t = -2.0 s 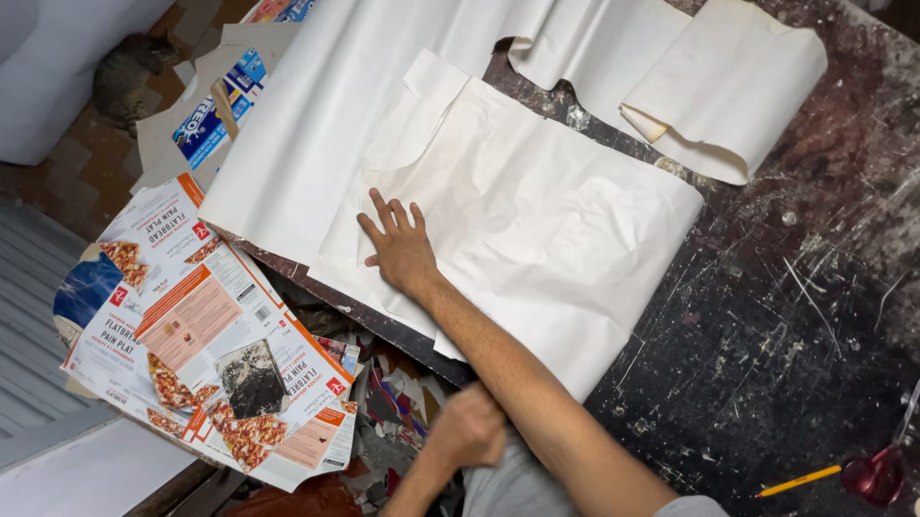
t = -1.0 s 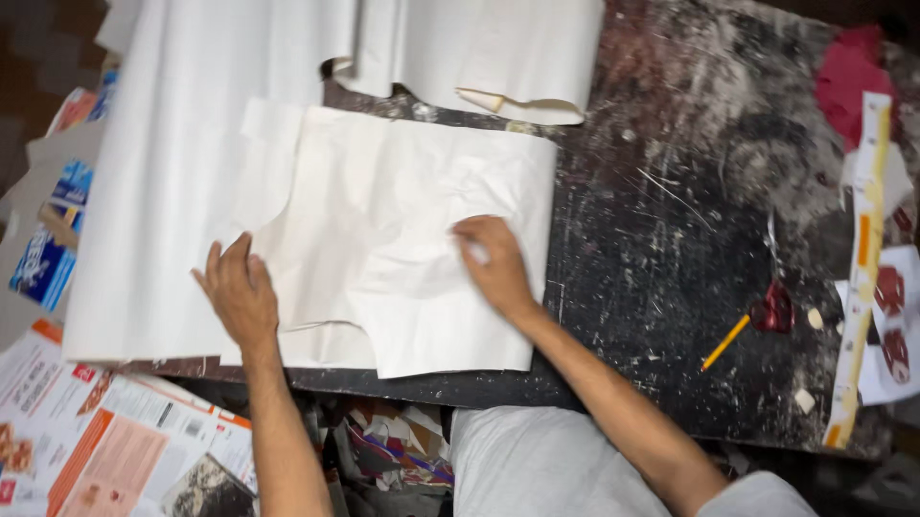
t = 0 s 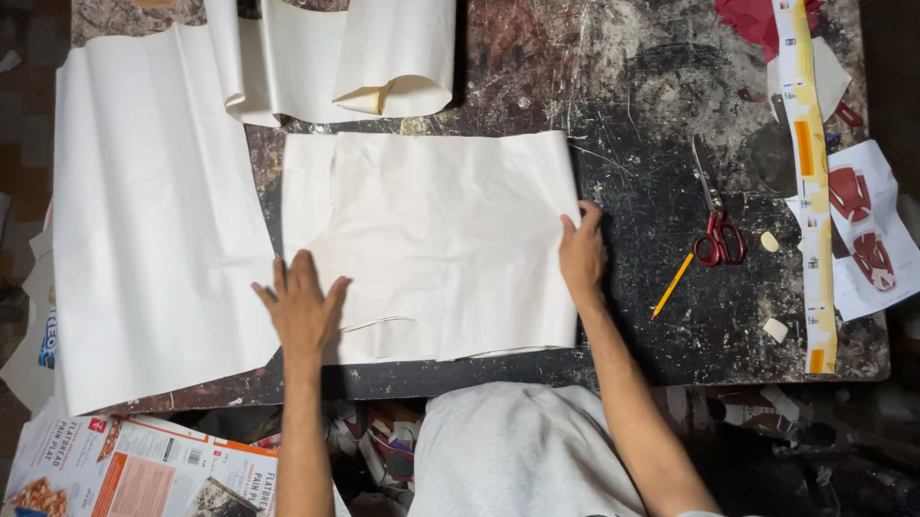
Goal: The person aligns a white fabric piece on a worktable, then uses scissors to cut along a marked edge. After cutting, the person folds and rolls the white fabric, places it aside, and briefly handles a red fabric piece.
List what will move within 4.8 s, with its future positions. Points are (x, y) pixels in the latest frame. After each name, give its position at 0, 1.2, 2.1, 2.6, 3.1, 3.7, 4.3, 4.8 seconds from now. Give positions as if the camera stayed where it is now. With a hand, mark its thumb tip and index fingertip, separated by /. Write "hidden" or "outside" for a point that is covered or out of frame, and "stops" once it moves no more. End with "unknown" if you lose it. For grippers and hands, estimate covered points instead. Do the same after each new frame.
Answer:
small cut white fabric piece: (431, 244) (389, 237) (397, 234) (395, 235) (398, 235) (391, 242) (466, 265) (463, 255)
left hand: (342, 275)/(298, 252) (460, 267)/(455, 237) (442, 290)/(441, 266) (389, 381)/(394, 361) (423, 302)/(394, 278) (423, 304)/(393, 272) (434, 303)/(438, 275) (445, 328)/(438, 293)
right hand: (560, 214)/(578, 202) (378, 171)/(380, 130) (316, 240)/(311, 205) (317, 240)/(312, 206) (345, 248)/(320, 214) (428, 166)/(418, 133) (550, 282)/(580, 257) (523, 319)/(509, 294)

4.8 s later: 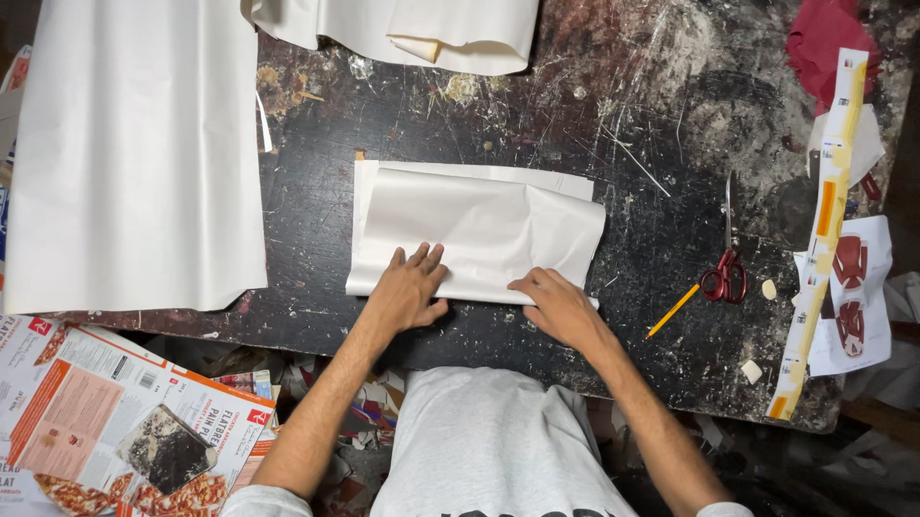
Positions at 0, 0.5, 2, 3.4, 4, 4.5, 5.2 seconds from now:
small cut white fabric piece: (477, 234) (477, 226) (478, 193) (401, 309) (280, 427) (206, 383) (153, 432)
mottled black weight block: (167, 449) (167, 449) (167, 449) (167, 449) (167, 449) (167, 449) (101, 473)
left hand: (443, 303)/(444, 267) (452, 272)/(445, 233) (457, 233)/(468, 193) (422, 328)/(382, 326) (280, 406)/(283, 420) (188, 424)/(93, 477) (164, 432)/(58, 497)
right hand: (524, 313)/(515, 284) (520, 278)/(518, 248) (505, 221)/(502, 194) (430, 279)/(437, 264) (333, 452)/(326, 416) (238, 407)/(254, 388) (170, 453)/(196, 419)

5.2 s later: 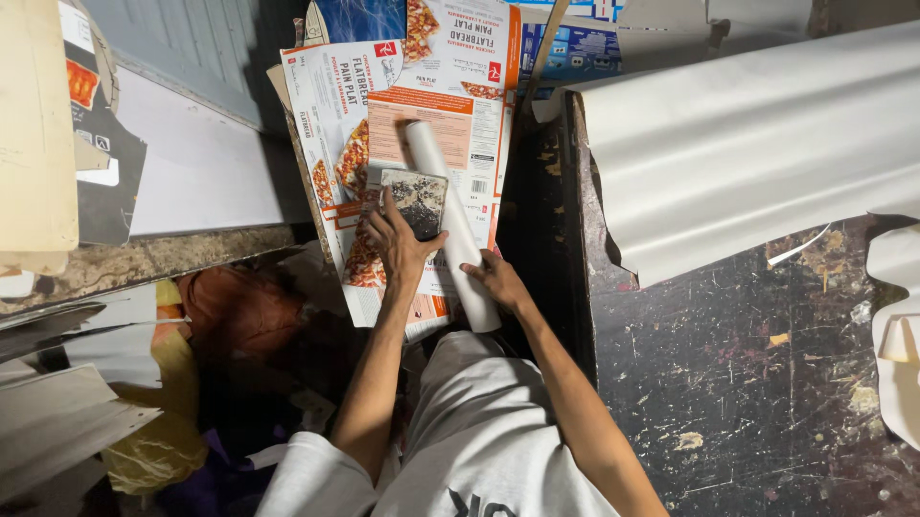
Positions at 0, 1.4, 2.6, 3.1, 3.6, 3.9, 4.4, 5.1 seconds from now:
large white fabric sheet: (747, 151) (747, 151) (785, 194) (788, 285) (875, 413) (836, 401) (780, 343) (763, 372)
mottled black weight block: (414, 204) (454, 232) stops
left hand: (453, 234)/(382, 175) (405, 280)/(380, 241) (691, 307)/(708, 266) (685, 438)/(720, 414) (692, 500)/(732, 487) (731, 423)/(763, 415) (783, 251)/(789, 219) (852, 230)/(889, 193)
right hand: (452, 260)/(466, 252) (852, 405)/(919, 416) outside unknown

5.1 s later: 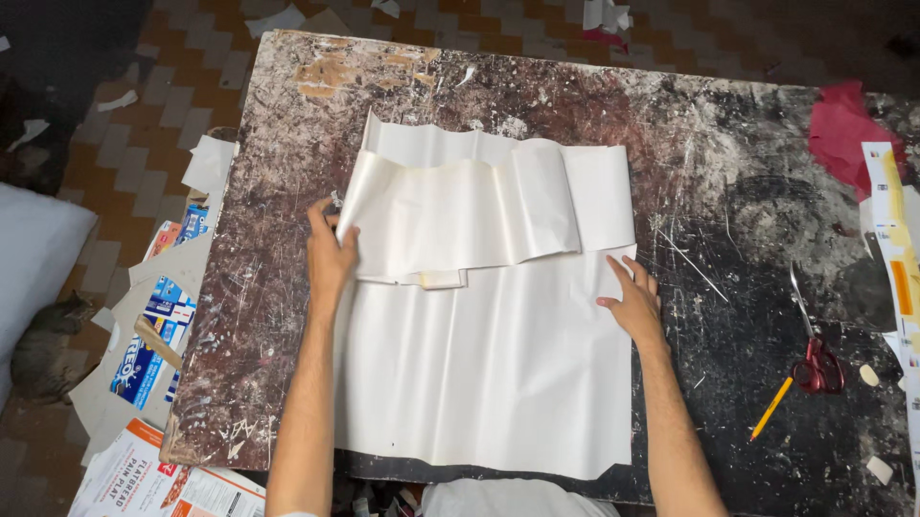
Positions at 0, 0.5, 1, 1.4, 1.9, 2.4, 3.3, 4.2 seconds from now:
large white fabric sheet: (486, 294) (488, 296) (491, 302) (493, 304) (489, 294) (487, 296) (447, 262) (463, 238)
left hand: (353, 230)/(326, 203) (372, 193)/(356, 172) (344, 215)/(335, 200) (358, 227)/(322, 196) (320, 320)/(315, 302) (485, 356)/(474, 321) (442, 288)/(444, 255) (431, 343)/(432, 309)
right hand: (598, 301)/(615, 256) (601, 310)/(616, 266) (620, 306)/(633, 265) (635, 229)/(665, 229) (654, 365)/(665, 353) (613, 337)/(641, 333) (528, 400)/(543, 374) (548, 409)/(545, 365)

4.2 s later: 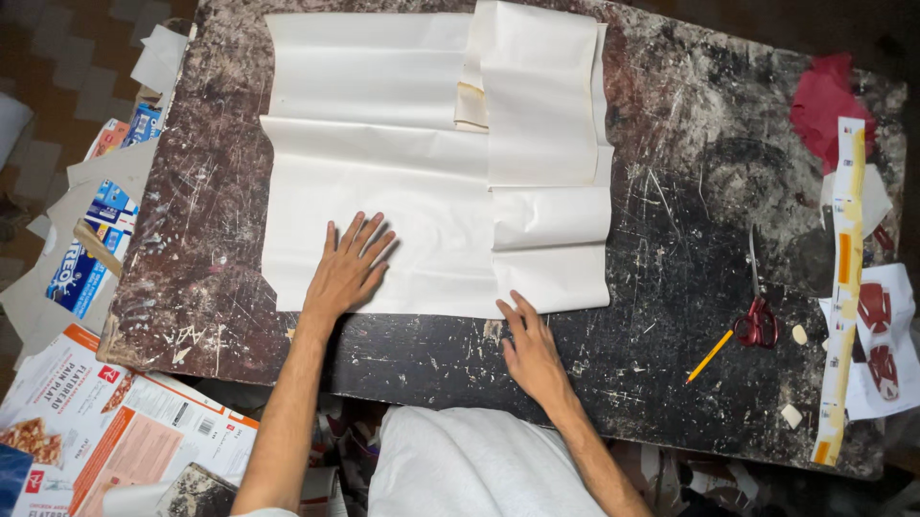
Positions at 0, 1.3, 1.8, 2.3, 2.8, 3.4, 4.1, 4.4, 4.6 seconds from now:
large white fabric sheet: (438, 165) (456, 164) (454, 180) (451, 178) (442, 202) (434, 224) (440, 244) (419, 260) (434, 254)
left hand: (395, 269)/(399, 235) (432, 299)/(457, 274) (297, 272)/(282, 259) (494, 297)/(508, 269) (492, 313)/(480, 273) (475, 310)/(463, 280) (473, 319)/(483, 276) stops
right hand: (504, 344)/(507, 302) (538, 311)/(534, 282) (544, 296)/(543, 282) (536, 293)/(548, 268) (537, 300)/(540, 277) (520, 307)/(518, 277) (518, 311)/(514, 278) (514, 317)/(512, 283) (515, 311)/(514, 272)

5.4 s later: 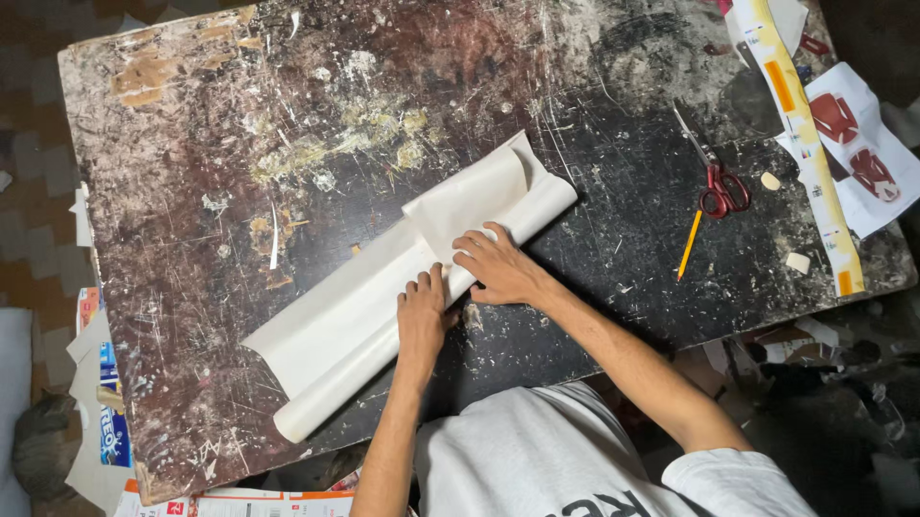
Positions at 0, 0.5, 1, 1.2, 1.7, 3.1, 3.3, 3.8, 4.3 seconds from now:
large white fabric sheet: (417, 287) (430, 274) (428, 275) (416, 287) (411, 290) outside outside outside outside
left hand: (453, 316)/(435, 266) (448, 313)/(429, 261) (430, 308)/(413, 262) (423, 304)/(413, 259) (435, 307)/(417, 262) (278, 505)/(280, 500) outside outside outside
right hand: (476, 292)/(460, 259) (460, 294)/(446, 256) (451, 293)/(431, 260) (445, 290)/(432, 268) (453, 295)/(436, 263) (364, 488)/(347, 447) (355, 505)/(333, 461) outside/(298, 489) outside

